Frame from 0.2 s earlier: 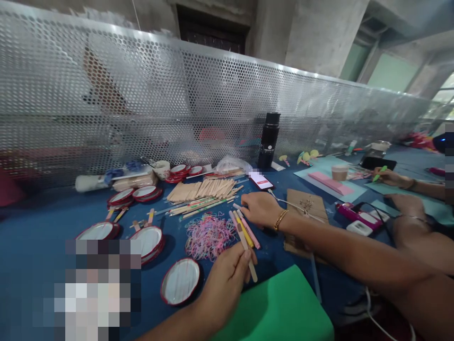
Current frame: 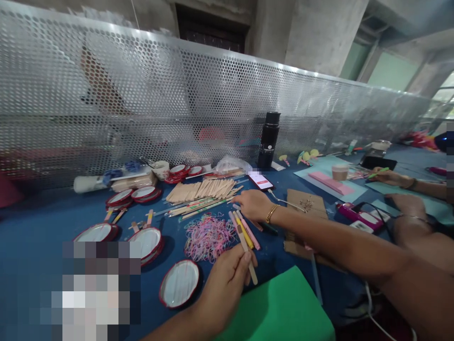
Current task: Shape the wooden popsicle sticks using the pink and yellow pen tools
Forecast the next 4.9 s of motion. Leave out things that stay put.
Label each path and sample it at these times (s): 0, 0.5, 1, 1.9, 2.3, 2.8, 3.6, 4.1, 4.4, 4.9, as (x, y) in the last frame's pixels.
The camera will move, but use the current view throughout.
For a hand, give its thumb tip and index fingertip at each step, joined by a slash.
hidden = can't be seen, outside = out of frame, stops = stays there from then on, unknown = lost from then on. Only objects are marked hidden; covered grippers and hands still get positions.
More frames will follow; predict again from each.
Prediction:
wooden popsicle stick: (248, 259) (245, 255) (245, 253) (245, 260) (245, 263) (221, 263) (236, 269) (228, 264) stops
pink pen: (249, 231) (249, 231) (245, 225) (256, 216) (275, 227) (245, 230) (253, 242) (248, 247) (249, 249) (245, 248)
tan pen: (248, 218) (258, 228) (258, 228) (258, 228) (258, 228) hidden hidden hidden hidden hidden
left hand: (255, 252)/(256, 271) (251, 248)/(253, 269) (250, 246)/(253, 264) (248, 251)/(251, 271) (248, 255)/(253, 271) (226, 255)/(233, 271) (244, 268)/(249, 281) (234, 257)/(242, 275) (235, 255)/(239, 271) (239, 261)/(242, 263)
right hand: (241, 207)/(234, 204) (248, 211)/(250, 212) (246, 233)/(252, 231) (260, 222)/(250, 216) (260, 221)/(261, 219) (236, 225)/(230, 221) (241, 234)/(240, 236) (236, 241)/(237, 247) (237, 241)/(241, 251) (233, 240)/(237, 252)

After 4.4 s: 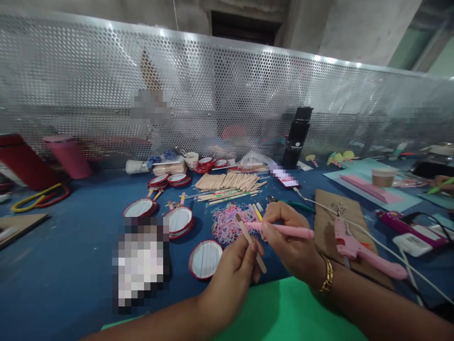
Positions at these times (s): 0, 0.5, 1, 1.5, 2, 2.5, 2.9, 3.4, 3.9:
pink pen: (280, 229) (275, 228) (273, 228) (275, 228) (274, 218) (277, 220) (273, 220) (274, 214) (270, 219)
right hand: (265, 223)/(268, 234) (260, 222)/(264, 234) (260, 221)/(263, 235) (262, 223)/(265, 234) (261, 213)/(256, 215) (261, 214)/(266, 227) (258, 215)/(267, 226) (262, 208)/(270, 222) (256, 214)/(264, 227)

